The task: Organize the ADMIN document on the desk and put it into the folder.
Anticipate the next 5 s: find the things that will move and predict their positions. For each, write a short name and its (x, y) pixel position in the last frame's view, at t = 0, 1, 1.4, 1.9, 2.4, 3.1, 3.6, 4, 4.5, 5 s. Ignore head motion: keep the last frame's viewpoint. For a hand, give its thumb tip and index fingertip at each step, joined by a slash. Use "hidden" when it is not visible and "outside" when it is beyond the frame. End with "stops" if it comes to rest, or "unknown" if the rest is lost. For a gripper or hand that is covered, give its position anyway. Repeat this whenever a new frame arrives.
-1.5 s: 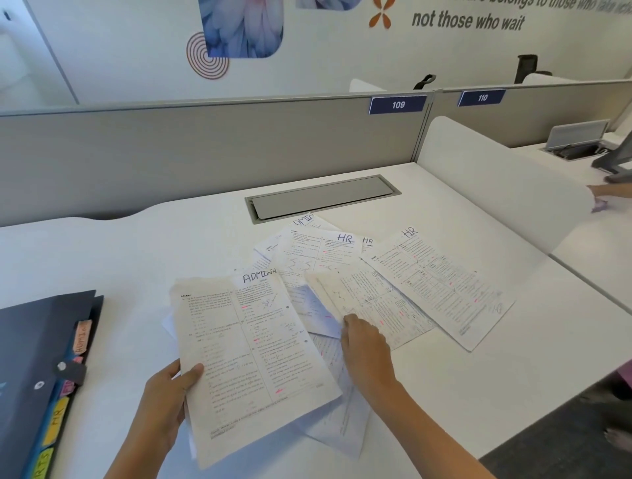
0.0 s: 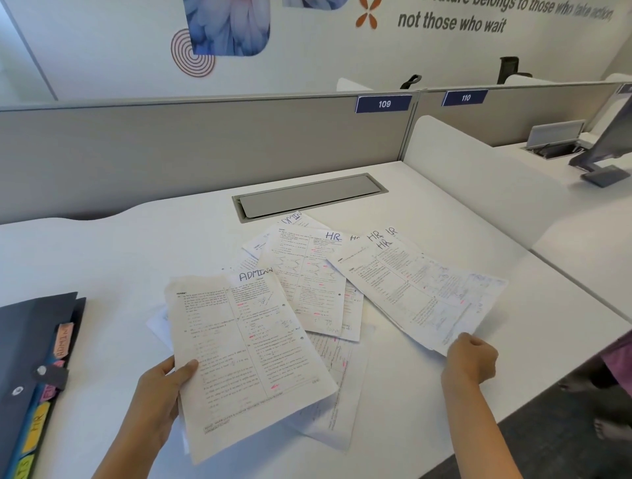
stack of ADMIN papers: (244, 358) (250, 352) (248, 353) (237, 348) (235, 346) (235, 350) (227, 353) (228, 354) (224, 358) (232, 357)
HR sheet with faint print: (425, 296) (432, 269) (463, 261) (471, 265) stops
small bunch of HR sheets: (420, 265) (374, 269) (407, 261) (454, 307) stops
HR sheet with curve diagrams: (308, 277) (308, 277) (308, 277) (308, 277) (315, 256) (326, 234) stops
HR sheet with black dot diagrams: (353, 301) (353, 301) (353, 301) (357, 271) (373, 240) (411, 257) stops
ADMIN sheet with tables: (267, 240) (267, 240) (267, 240) (267, 240) (262, 242) (295, 268) (289, 260) (290, 260) (288, 255) (287, 255)
left hand: (196, 366)/(199, 353) (201, 359)/(202, 344) (196, 360)/(197, 347) (187, 356)/(188, 344) (185, 358)/(185, 344) (185, 359)/(186, 346) (175, 366)/(175, 352) (176, 368)/(177, 353) (172, 371)/(174, 356) (180, 370)/(182, 356)
right hand: (472, 345)/(470, 345) (394, 327)/(396, 307) (426, 305)/(428, 290) (333, 300)/(367, 304) (398, 277)/(394, 285) (360, 281)/(358, 285) (323, 308)/(327, 290) (333, 302)/(339, 296) (313, 290)/(326, 268) (314, 284)/(328, 275)

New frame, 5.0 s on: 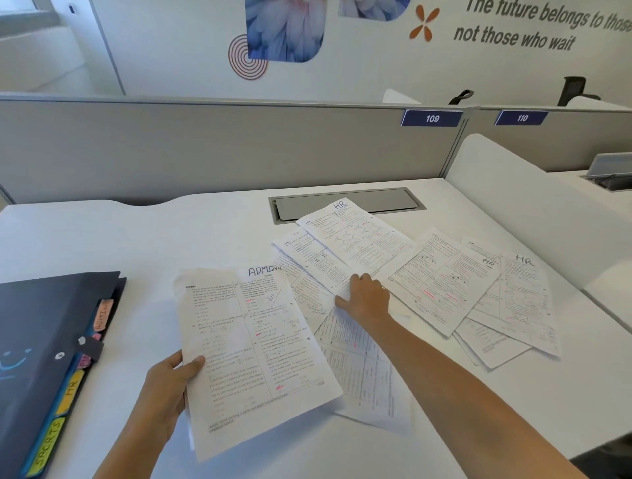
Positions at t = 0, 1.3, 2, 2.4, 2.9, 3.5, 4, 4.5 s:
stack of ADMIN papers: (252, 357) (224, 400) (234, 369) (203, 368) (208, 406) (206, 367) (208, 288) (216, 305)
ADMIN sheet with tables: (316, 262) (261, 317) (227, 333) (189, 333) (151, 331) hidden hidden hidden
ADMIN sheet with pink underline: (309, 296) (309, 296) (309, 287) (294, 297) (223, 283) (206, 348) (217, 288) hidden
left hand: (202, 362)/(205, 348) (185, 346)/(210, 359) (191, 363)/(182, 355) (158, 369)/(150, 362) (162, 377)/(160, 378) (170, 372)/(152, 361) (162, 321)/(150, 304) (121, 283)/(134, 279)
right hand: (340, 295)/(355, 288) (238, 353)/(236, 345) (311, 317)/(341, 315) (328, 298)/(328, 289) (294, 280)/(288, 271) (267, 333)/(269, 316) (278, 289)/(274, 280) (275, 275)/(294, 244)

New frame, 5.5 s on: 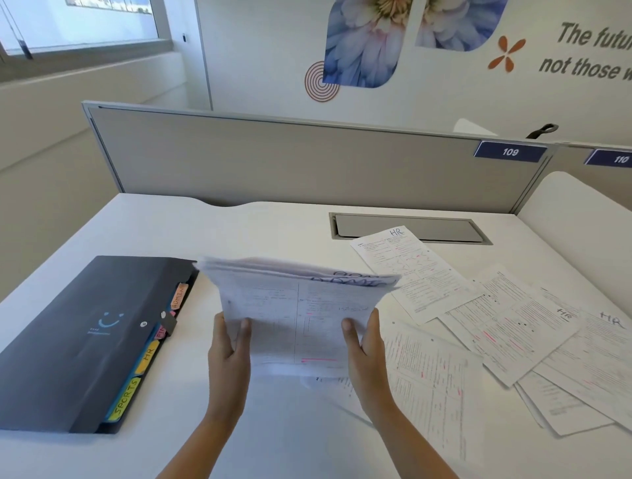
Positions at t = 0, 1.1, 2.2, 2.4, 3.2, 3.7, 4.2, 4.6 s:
stack of ADMIN papers: (296, 314) (264, 327) (311, 318) (323, 273) (317, 301) (317, 302) stops
ADMIN sheet with red marks: (415, 385) (398, 377) (329, 220) (336, 180) hidden hidden hidden hidden
left hand: (246, 317)/(250, 314) (218, 329)/(227, 327) (262, 309)/(265, 311) (269, 282)/(252, 270) (242, 261)/(256, 266) (244, 245)/(247, 222) (244, 256)/(236, 236) (255, 304)/(264, 299)
right hand: (343, 316)/(351, 302) (410, 362)/(438, 340) (357, 315)/(356, 329) (368, 294)/(370, 276) (377, 285)/(371, 274) (397, 262)/(378, 265) (405, 262)/(381, 270) (371, 314)/(361, 302)

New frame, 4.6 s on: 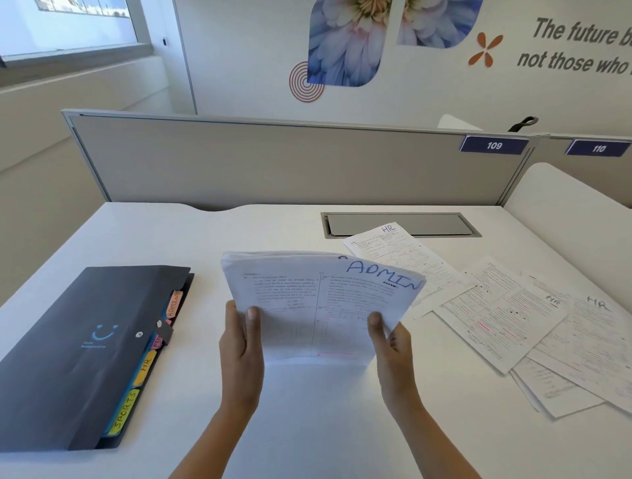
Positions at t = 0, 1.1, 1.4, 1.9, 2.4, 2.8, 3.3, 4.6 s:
stack of ADMIN papers: (318, 306) (270, 298) (247, 315) (256, 305) (243, 316) (232, 314) (133, 332) (129, 337)
dark folder with smiley and tabs: (94, 351) (94, 351) (94, 351) (94, 351) (86, 351) (75, 350) (74, 347) (95, 348)
left hand: (254, 307)/(263, 302) (209, 348)/(213, 348) (169, 356)/(174, 352) (136, 370)/(90, 349) (100, 386)/(112, 366) (59, 372)/(74, 369) (73, 344)/(69, 364) (99, 339)/(97, 345)
right hand: (369, 311)/(359, 299) (335, 344)/(330, 350) (313, 360)/(306, 360) (288, 358)/(284, 353) (271, 371)/(268, 363) (262, 367)/(260, 357) (182, 364)/(172, 359) (132, 350)/(145, 332)

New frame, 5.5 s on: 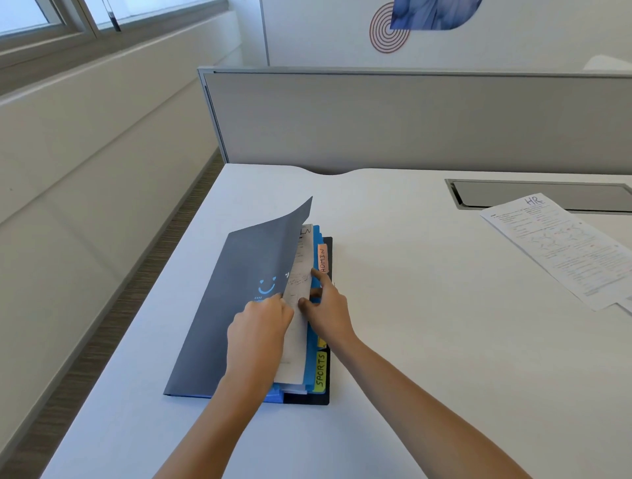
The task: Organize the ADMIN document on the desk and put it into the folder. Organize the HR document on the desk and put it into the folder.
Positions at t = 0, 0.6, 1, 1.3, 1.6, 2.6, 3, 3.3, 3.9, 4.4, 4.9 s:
HR sheet with curve diagrams: (565, 249) (565, 249) (565, 249) (565, 249) (565, 249) (565, 249) (597, 246) (580, 240) (580, 240) (580, 240) (527, 249)
HR sheet with black dot diagrams: outside outside outside outside outside outside outside outside (518, 289) (423, 282) (369, 279)
left hand: (278, 314)/(280, 312) (306, 336)/(295, 309) (320, 324)/(309, 336) (391, 311)/(389, 342) (469, 329)/(467, 333) (538, 379)/(485, 321) (507, 329)/(513, 323) (523, 312)/(530, 311) (528, 277)/(542, 286) (428, 303)/(427, 282) (377, 304)/(375, 287)
right hand: (303, 295)/(313, 268) (373, 305)/(364, 296) (432, 320)/(422, 312) (520, 325)/(512, 317) (630, 344)/(620, 334) outside outside outside outside (560, 312)/(544, 302) (505, 317)/(486, 312)

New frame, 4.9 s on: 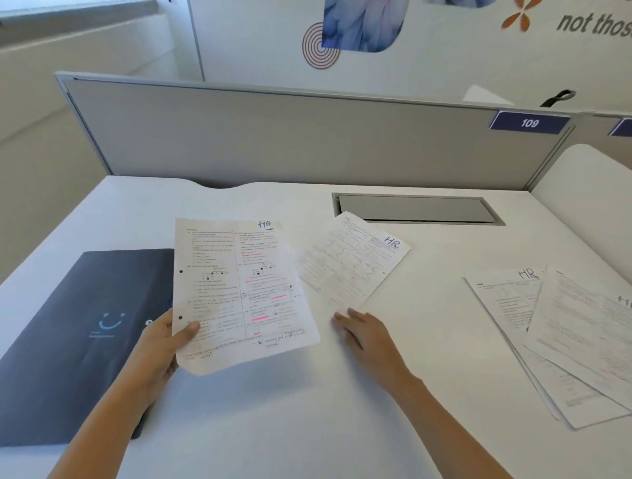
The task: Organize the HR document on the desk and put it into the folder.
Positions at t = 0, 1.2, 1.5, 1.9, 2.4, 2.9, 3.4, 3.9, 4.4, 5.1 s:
HR sheet with faint print: (588, 334) (588, 334) (588, 334) (588, 334) (611, 345) (504, 325) (468, 320) (454, 290) (309, 341) (301, 342)
small bunch of HR sheets: (533, 351) (533, 351) (533, 351) (533, 351) (531, 332) (445, 338) (456, 399) (456, 399) (456, 399) (433, 355)
HR sheet with curve diagrams: (351, 262) (350, 263) (295, 317) (285, 333) (303, 325) (315, 328) (294, 335) (294, 346) (243, 332) (240, 335)
HR sheet with black dot diagrams: (242, 294) (277, 343) (287, 386) (294, 394) hidden hidden hidden hidden hidden hidden
left hand: (203, 325)/(206, 306) (222, 348)/(241, 345) (223, 334)/(250, 349) (248, 364)/(244, 345) (260, 349)/(257, 328) (270, 350)/(266, 329) (249, 360)/(249, 338) (249, 371)/(252, 362) (225, 349)/(245, 368) (245, 374)/(246, 370)
right hand: (340, 327)/(332, 321) (417, 305)/(410, 304) (361, 347)/(354, 346) (360, 352)/(361, 341) (511, 343)/(541, 334) (426, 358)/(435, 344) (499, 370)/(530, 368) (506, 335)/(511, 321) (375, 359)/(370, 348) (468, 348)/(487, 331)

